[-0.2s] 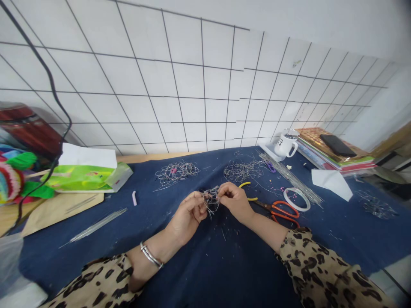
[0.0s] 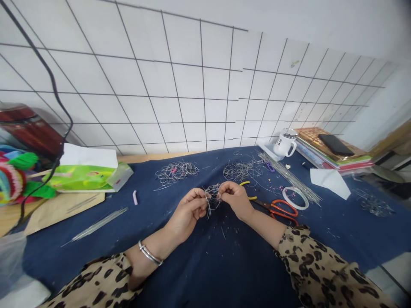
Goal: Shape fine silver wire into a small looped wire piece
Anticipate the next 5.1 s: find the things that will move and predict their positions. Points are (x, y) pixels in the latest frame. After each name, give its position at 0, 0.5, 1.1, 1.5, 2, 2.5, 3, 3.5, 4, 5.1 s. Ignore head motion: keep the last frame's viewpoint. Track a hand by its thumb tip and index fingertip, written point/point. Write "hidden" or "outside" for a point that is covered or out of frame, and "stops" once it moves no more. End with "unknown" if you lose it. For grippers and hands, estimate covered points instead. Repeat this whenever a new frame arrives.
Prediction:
small looped silver wire piece: (213, 197) (214, 196) (212, 196) (215, 196) (213, 195) (209, 190) (208, 191) (205, 193) (206, 190) (214, 190)
left hand: (207, 199)/(204, 196) (206, 196)/(206, 194) (205, 196)/(207, 189) (208, 199)/(209, 197) (206, 197)/(205, 198) (200, 196)/(200, 194) (201, 195)/(200, 193) (198, 197)/(197, 189) (201, 194)/(197, 185) (213, 205)/(210, 200)
right hand: (222, 196)/(222, 194) (225, 194)/(223, 191) (224, 193)/(222, 190) (224, 192)/(223, 190) (223, 192)/(220, 189) (219, 185)/(214, 183) (218, 186)/(214, 185) (218, 189)/(212, 187) (216, 187)/(213, 185) (222, 188)/(219, 186)

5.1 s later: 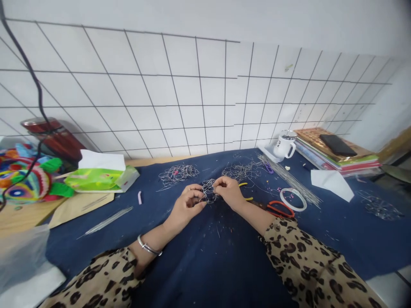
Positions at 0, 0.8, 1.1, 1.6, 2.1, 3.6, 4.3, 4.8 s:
small looped silver wire piece: (209, 191) (203, 191) (201, 190) (199, 188) (198, 188) (204, 192) (201, 188) (199, 189)
left hand: (206, 204)/(204, 199) (196, 194)/(194, 192) (196, 194)/(192, 191) (191, 192)/(189, 190) (191, 193)/(188, 192) (199, 196)/(201, 196) (196, 193)/(195, 193) (193, 194)/(192, 194)
right hand: (217, 189)/(214, 186) (213, 190)/(208, 188) (211, 191)/(208, 189) (211, 189)/(207, 187) (211, 189)/(207, 189) (210, 191)/(204, 192) (210, 190)/(206, 189) (210, 191)/(207, 190)

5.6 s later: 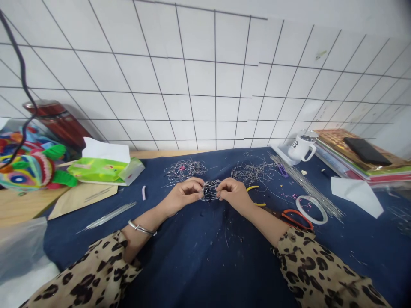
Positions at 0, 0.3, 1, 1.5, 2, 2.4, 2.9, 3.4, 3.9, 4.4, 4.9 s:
small looped silver wire piece: (211, 191) (215, 192) (224, 197) (222, 197) (214, 180) (206, 164) (203, 186) (203, 189) (204, 190) stops
left hand: (202, 196)/(201, 194) (207, 197)/(206, 197) (218, 205)/(219, 204) (218, 204)/(218, 204) (203, 191)/(204, 189) (195, 177)/(200, 176) (189, 197)/(196, 199) (188, 200)/(195, 203) (192, 201)/(198, 201) (189, 201)/(193, 201) (189, 202)/(192, 203)
right hand: (220, 193)/(218, 191) (223, 194)/(221, 191) (232, 197)/(228, 195) (231, 198)/(227, 195) (228, 184)/(222, 185) (218, 169)/(214, 171) (214, 193)/(210, 191) (216, 194)/(213, 195) (214, 197)/(213, 196) (216, 199)/(214, 199) (214, 205)/(213, 204)

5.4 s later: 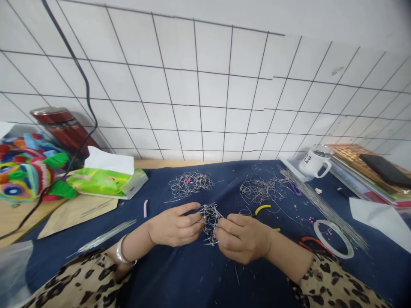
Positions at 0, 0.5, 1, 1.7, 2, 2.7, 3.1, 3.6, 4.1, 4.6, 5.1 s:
small looped silver wire piece: (211, 223) (215, 212) (218, 207) (215, 209) (215, 210) (215, 210) (219, 207) (218, 203) (224, 217) (228, 215) (215, 225)
left hand: (195, 230)/(199, 233) (199, 225)/(205, 227) (197, 221)/(207, 223) (204, 213)/(209, 212) (204, 211)/(211, 206) (212, 228)/(215, 210) (207, 218)/(209, 213) (203, 210)/(209, 207) (212, 232)/(212, 220) (220, 221)/(219, 209) (212, 217)/(217, 212)
right hand: (222, 246)/(220, 243) (228, 217)/(224, 222) (230, 214)/(228, 218) (224, 211)/(224, 208) (223, 213)/(224, 208) (226, 212)/(227, 208) (230, 208)/(228, 206) (232, 208)/(227, 209) (239, 209)/(231, 211) (236, 207)/(229, 206) (225, 213)/(215, 212)

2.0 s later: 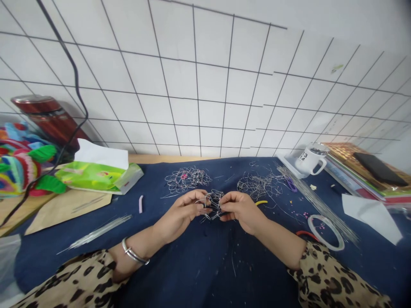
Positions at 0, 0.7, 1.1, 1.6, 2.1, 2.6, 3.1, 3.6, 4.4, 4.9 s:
small looped silver wire piece: (213, 205) (213, 205) (216, 202) (215, 198) (222, 212) (226, 210) (213, 220) (210, 215) (205, 225) (213, 211)
left hand: (201, 206)/(209, 201) (209, 223)/(213, 205) (205, 213)/(207, 209) (200, 206)/(206, 202) (210, 226)/(210, 214) (218, 216)/(217, 204) (210, 212)/(214, 207) (216, 214)/(211, 205) (206, 207)/(210, 206) (207, 210)/(209, 206)
right hand: (220, 208)/(221, 203) (224, 207)/(224, 203) (228, 203)/(226, 201) (229, 203)/(225, 204) (238, 203)/(230, 206) (234, 202)/(227, 201) (223, 208)/(213, 207) (221, 205)/(214, 205) (217, 214)/(210, 214) (227, 204)/(220, 202)

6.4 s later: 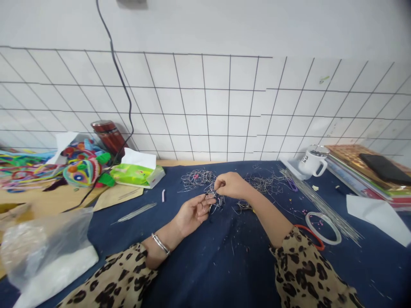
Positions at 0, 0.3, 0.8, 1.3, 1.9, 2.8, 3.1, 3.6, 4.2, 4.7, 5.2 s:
small looped silver wire piece: (215, 199) (212, 198) (212, 199) (212, 202) (212, 197) (214, 202) (213, 203) (208, 205) (211, 204) (210, 205) (216, 198)
left hand: (206, 196)/(212, 197) (202, 195)/(207, 196) (202, 196)/(207, 197) (203, 197)/(210, 199) (204, 195)/(206, 195) (204, 193)/(209, 191) (206, 197)/(208, 195) (210, 199)/(211, 196) (207, 204)/(211, 197) (211, 202)/(212, 199) (210, 203)/(212, 187)
right hand: (221, 192)/(216, 191) (215, 195)/(214, 192) (219, 194)/(214, 192) (218, 196)/(212, 195) (222, 191)/(217, 190) (225, 195)/(218, 196) (223, 195)/(217, 195) (217, 199)/(210, 199) (218, 196)/(213, 196) (221, 197)/(215, 197) (225, 192)/(220, 191)

